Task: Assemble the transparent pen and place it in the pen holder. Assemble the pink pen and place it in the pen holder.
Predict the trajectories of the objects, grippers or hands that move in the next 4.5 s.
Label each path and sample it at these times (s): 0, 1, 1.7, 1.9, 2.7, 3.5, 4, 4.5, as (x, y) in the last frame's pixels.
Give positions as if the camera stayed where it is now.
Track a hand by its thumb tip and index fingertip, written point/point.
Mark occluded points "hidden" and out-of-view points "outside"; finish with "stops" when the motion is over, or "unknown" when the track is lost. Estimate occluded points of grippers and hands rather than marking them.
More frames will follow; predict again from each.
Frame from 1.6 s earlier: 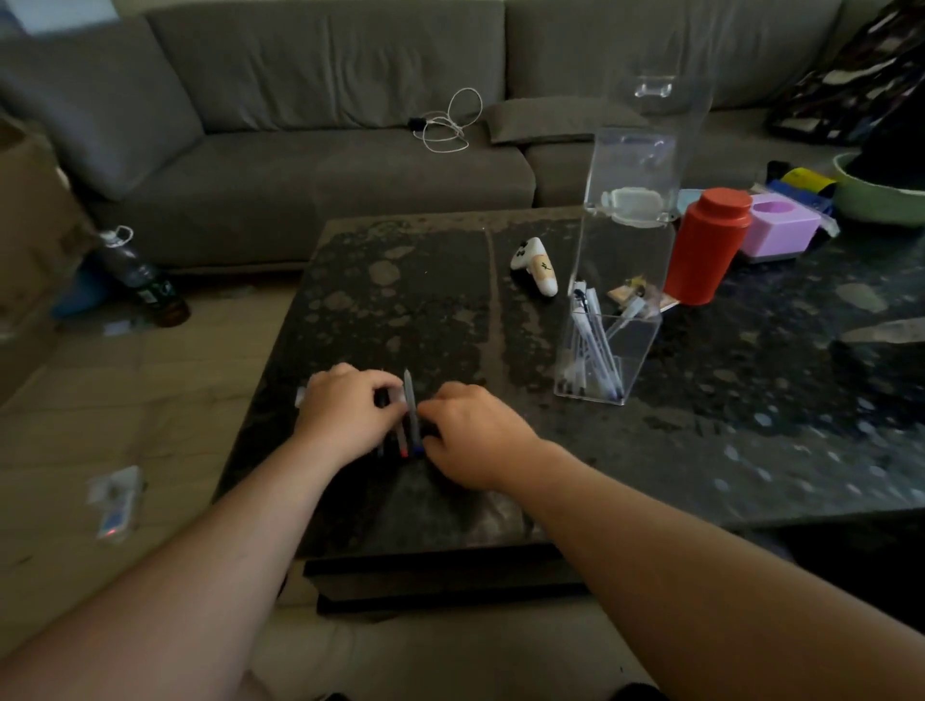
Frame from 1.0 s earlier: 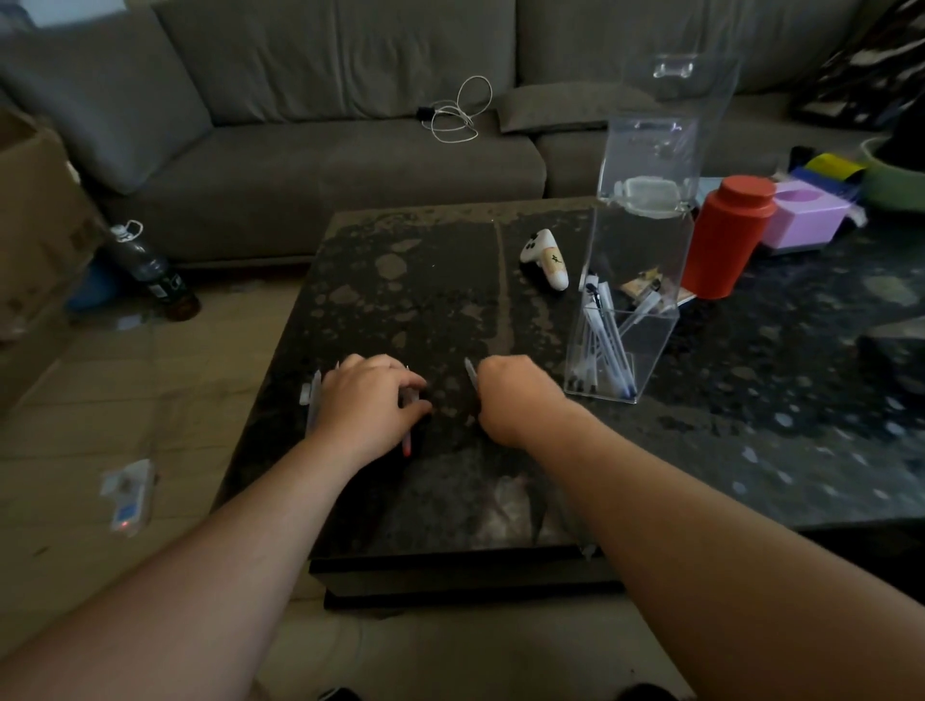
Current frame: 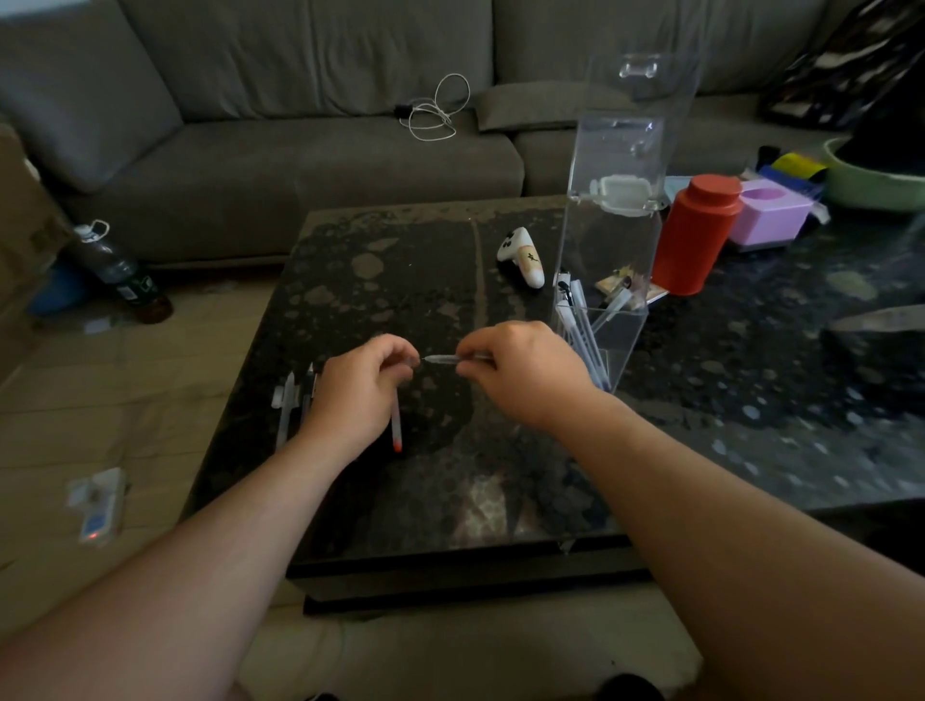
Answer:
transparent pen with blue end: (454, 360) (440, 368) (459, 332) (639, 165) hidden hidden hidden hidden
pink pen: (396, 419) (396, 419) hidden hidden hidden (399, 377) (457, 374) (456, 358)
clear pen cap: (415, 361) (429, 368) (450, 325) (649, 145) hidden hidden hidden hidden
left hand: (403, 361)/(419, 355) (422, 364)/(433, 362) (457, 349)/(455, 306) (480, 344)/(474, 307) (472, 353)/(489, 342) (381, 403)/(369, 388) (410, 415)/(399, 398) (421, 368)/(421, 356)
right hand: (460, 362)/(455, 357) (435, 362)/(452, 371) (471, 347)/(464, 346) (612, 206)/(650, 119) (578, 292)/(569, 265) (401, 417)/(405, 405) (467, 416)/(465, 372) (463, 350)/(468, 368)

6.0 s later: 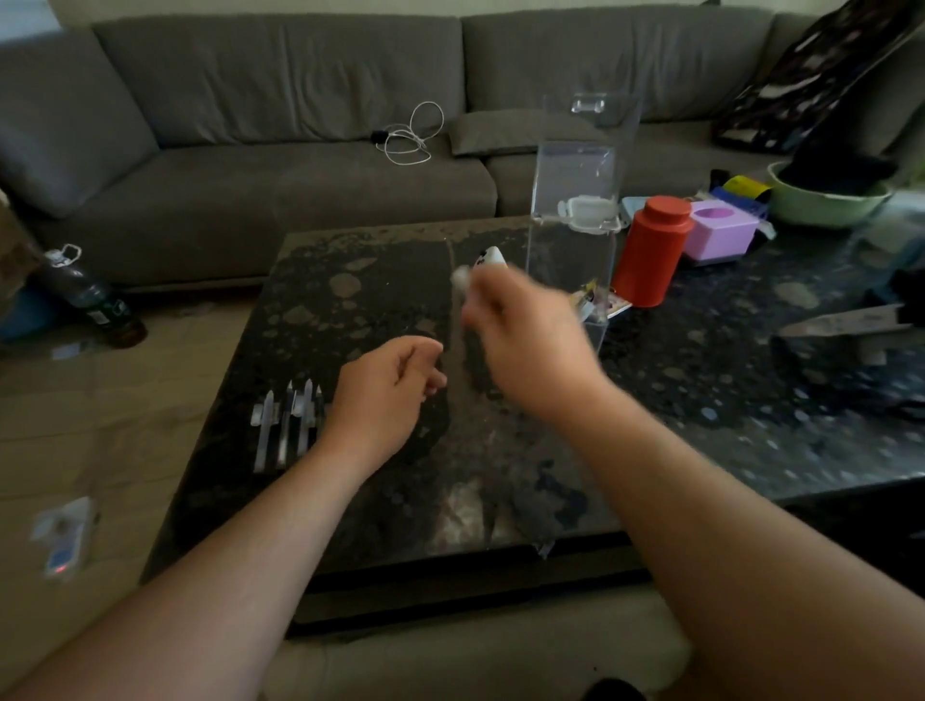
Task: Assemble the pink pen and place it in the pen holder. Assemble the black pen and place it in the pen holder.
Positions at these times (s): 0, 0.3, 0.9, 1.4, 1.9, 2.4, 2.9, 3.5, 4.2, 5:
pink pen: (465, 285) (622, 260) hidden hidden hidden hidden hidden hidden hidden hidden
black pen: (338, 423) (338, 423) (338, 423) (338, 423) (374, 391) (414, 377) (458, 362) (442, 391) (431, 388) (576, 294)
clear pen cap: (461, 278) (649, 226) hidden hidden hidden hidden hidden hidden hidden hidden
pen cap with black clip: hidden (329, 416) (329, 416) (337, 413) (345, 411) (352, 408) (405, 389) (401, 392) (419, 388) (575, 288)
left hand: (429, 341)/(444, 352) (488, 361)/(497, 364) (513, 379)/(525, 339) (327, 388)/(333, 376) (342, 417)/(328, 393) (352, 409)/(354, 385) (405, 393)/(411, 375) (406, 398)/(407, 377) (423, 391)/(426, 376) (498, 388)/(509, 369)
right hand: (469, 302)/(464, 301) (634, 244)/(657, 208) (573, 310)/(558, 298) (383, 436)/(384, 429) (361, 437)/(367, 430) (446, 424)/(454, 391) (471, 367)/(470, 370) (452, 395)/(447, 384) (428, 387)/(431, 395) (574, 301)/(570, 272)

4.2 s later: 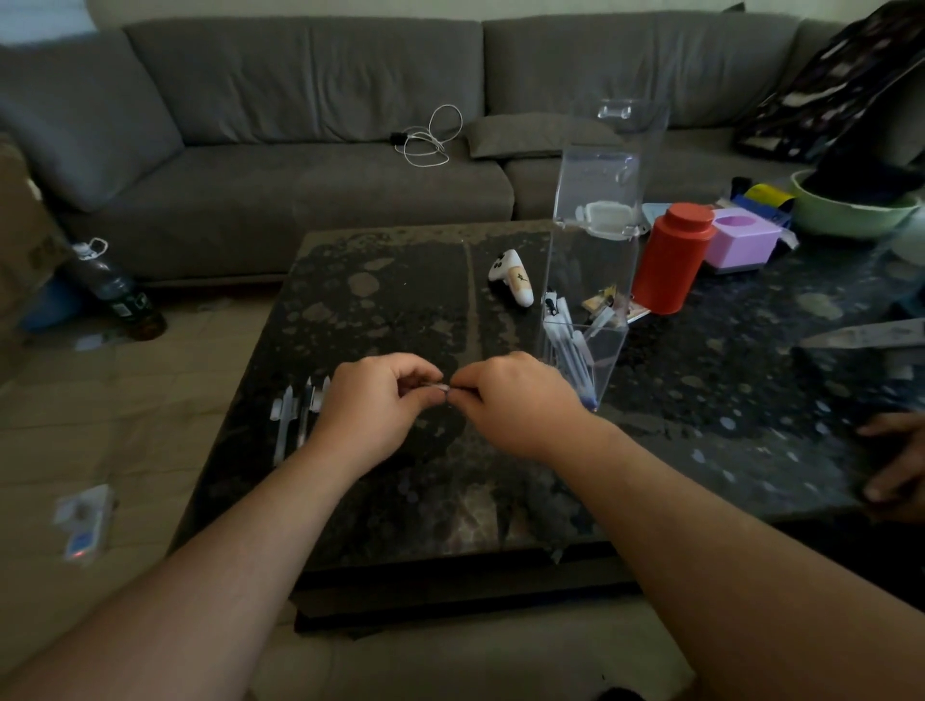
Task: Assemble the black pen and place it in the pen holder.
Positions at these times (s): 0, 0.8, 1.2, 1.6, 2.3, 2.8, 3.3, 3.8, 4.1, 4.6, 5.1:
black pen: (451, 387) (594, 300) hidden hidden hidden hidden hidden hidden hidden hidden hidden
black pen: (347, 429) (347, 429) (347, 429) (347, 429) (396, 388) (447, 390) (447, 386) (444, 390) (439, 386) (476, 344) (597, 322)
pen cap with black clip: (439, 387) (598, 292) hidden hidden hidden hidden hidden hidden hidden hidden hidden
pen cap with black clip: hidden (334, 410) (334, 410) hidden hidden (367, 415) (392, 390) (423, 392) (422, 388) (464, 339) (600, 297)
left hand: (441, 391)/(444, 376) (515, 390)/(527, 372) (509, 387)/(521, 371) (325, 378)/(348, 378) (353, 411)/(341, 388) (368, 414)/(367, 406) (377, 385)/(394, 374) (404, 385)/(419, 371) (406, 381)/(421, 371) (457, 372)/(459, 377) (527, 416)/(527, 409)
right hand: (447, 387)/(449, 395) (595, 306)/(591, 277) (581, 309)/(568, 295) (418, 426)/(408, 426) (401, 426)/(405, 420) (461, 411)/(451, 392) (449, 387)/(442, 379) (440, 388)/(436, 385) (438, 386)/(436, 384) (473, 351)/(471, 344) (594, 307)/(597, 296)

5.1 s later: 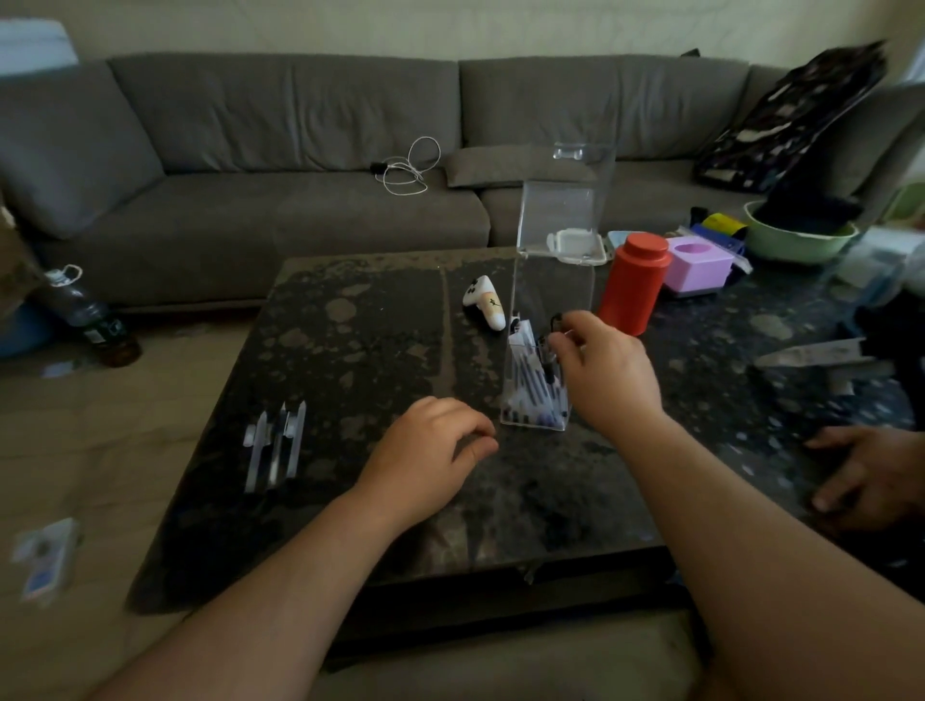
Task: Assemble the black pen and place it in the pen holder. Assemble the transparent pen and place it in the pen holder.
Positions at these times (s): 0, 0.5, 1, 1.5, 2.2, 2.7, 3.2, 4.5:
transparent pen: (296, 439) (296, 439) (296, 439) (296, 439) (374, 417) (383, 404) (385, 418) (541, 284)
clear pen cap: (289, 426) (289, 426) (288, 428) (286, 430) (325, 443) (352, 423) (372, 420) (539, 265)
left hand: (493, 437)/(494, 430) (479, 429)/(492, 418) (293, 412)/(305, 400) (293, 431)/(295, 407) (342, 442)/(334, 428) (348, 410)/(362, 420) (359, 410)/(375, 412) (457, 393)/(465, 372)
right hand: (555, 332)/(559, 321) (536, 330)/(539, 300) (355, 447)/(348, 439) (287, 479)/(294, 439) (390, 444)/(385, 407) (393, 403)/(399, 405) (387, 413)/(391, 418) (537, 281)/(539, 284)

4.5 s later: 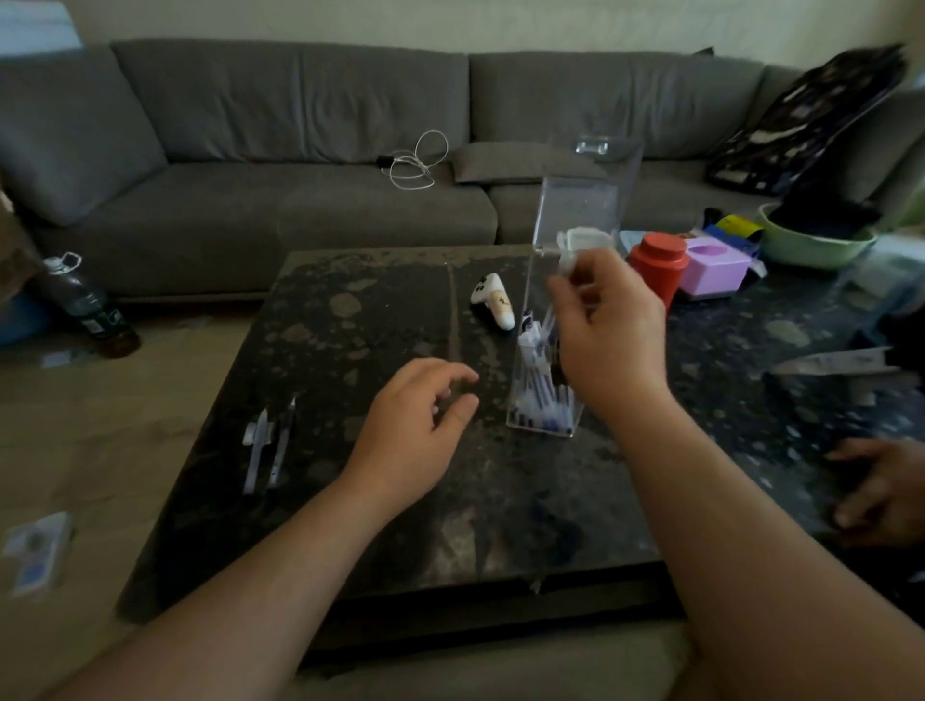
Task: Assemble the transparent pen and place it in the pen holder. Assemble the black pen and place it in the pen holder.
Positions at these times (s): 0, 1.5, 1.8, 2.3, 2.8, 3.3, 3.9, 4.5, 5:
black pen: (282, 442) (282, 442) (287, 439) (367, 408) (411, 406) (397, 415) (393, 412) (440, 303) (559, 320)
pen cap with black clip: (267, 434) hidden hidden hidden (346, 425) (351, 416) (373, 412) (424, 295) (559, 313)
left hand: (470, 395)/(479, 373) (262, 424)/(278, 410) (288, 430)/(295, 407) (340, 440)/(337, 434) (346, 423)/(352, 417) (356, 416)/(359, 407) (372, 407)/(383, 399) (417, 386)/(411, 371) (505, 409)/(513, 383)
right hand: (559, 279)/(561, 282) (369, 440)/(351, 428) (357, 442)/(340, 431) (351, 449)/(370, 440) (431, 433)/(430, 403) (409, 415)/(406, 407) (392, 415)/(399, 407) (451, 313)/(448, 302) (559, 327)/(559, 300)

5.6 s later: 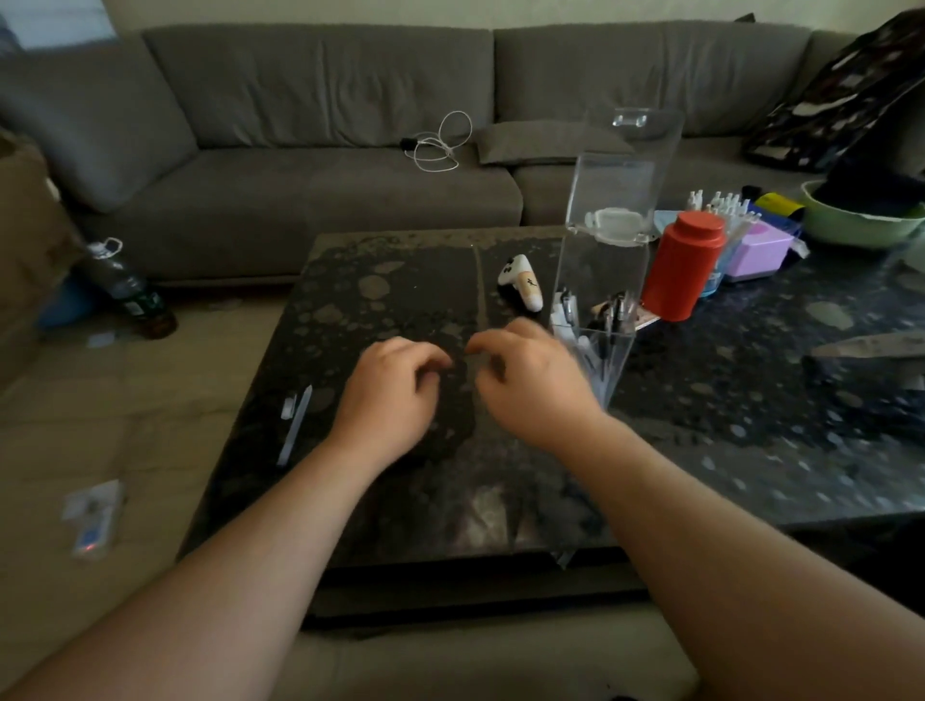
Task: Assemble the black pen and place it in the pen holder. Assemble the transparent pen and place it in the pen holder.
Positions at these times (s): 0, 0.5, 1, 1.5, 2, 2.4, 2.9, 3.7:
transparent pen: (295, 425) (295, 425) (384, 454) (374, 463) (426, 424) (411, 413) stops
clear pen cap: (288, 408) (321, 417) (355, 426) (388, 435) (373, 422) (385, 414) (391, 411) (405, 410)
left hand: (428, 373)/(448, 363) (312, 402)/(318, 398) (405, 427)/(395, 391) (387, 435)/(388, 428) (373, 431)/(378, 415) (381, 418)/(386, 406) (387, 418)/(395, 406) (402, 416)/(408, 404)
right hand: (485, 368)/(469, 347) (416, 425)/(401, 402) (385, 454)/(424, 432) (383, 442)/(410, 431) (442, 445)/(430, 431) (428, 415)/(410, 397) (425, 404)/(407, 399) (422, 406)/(413, 406)

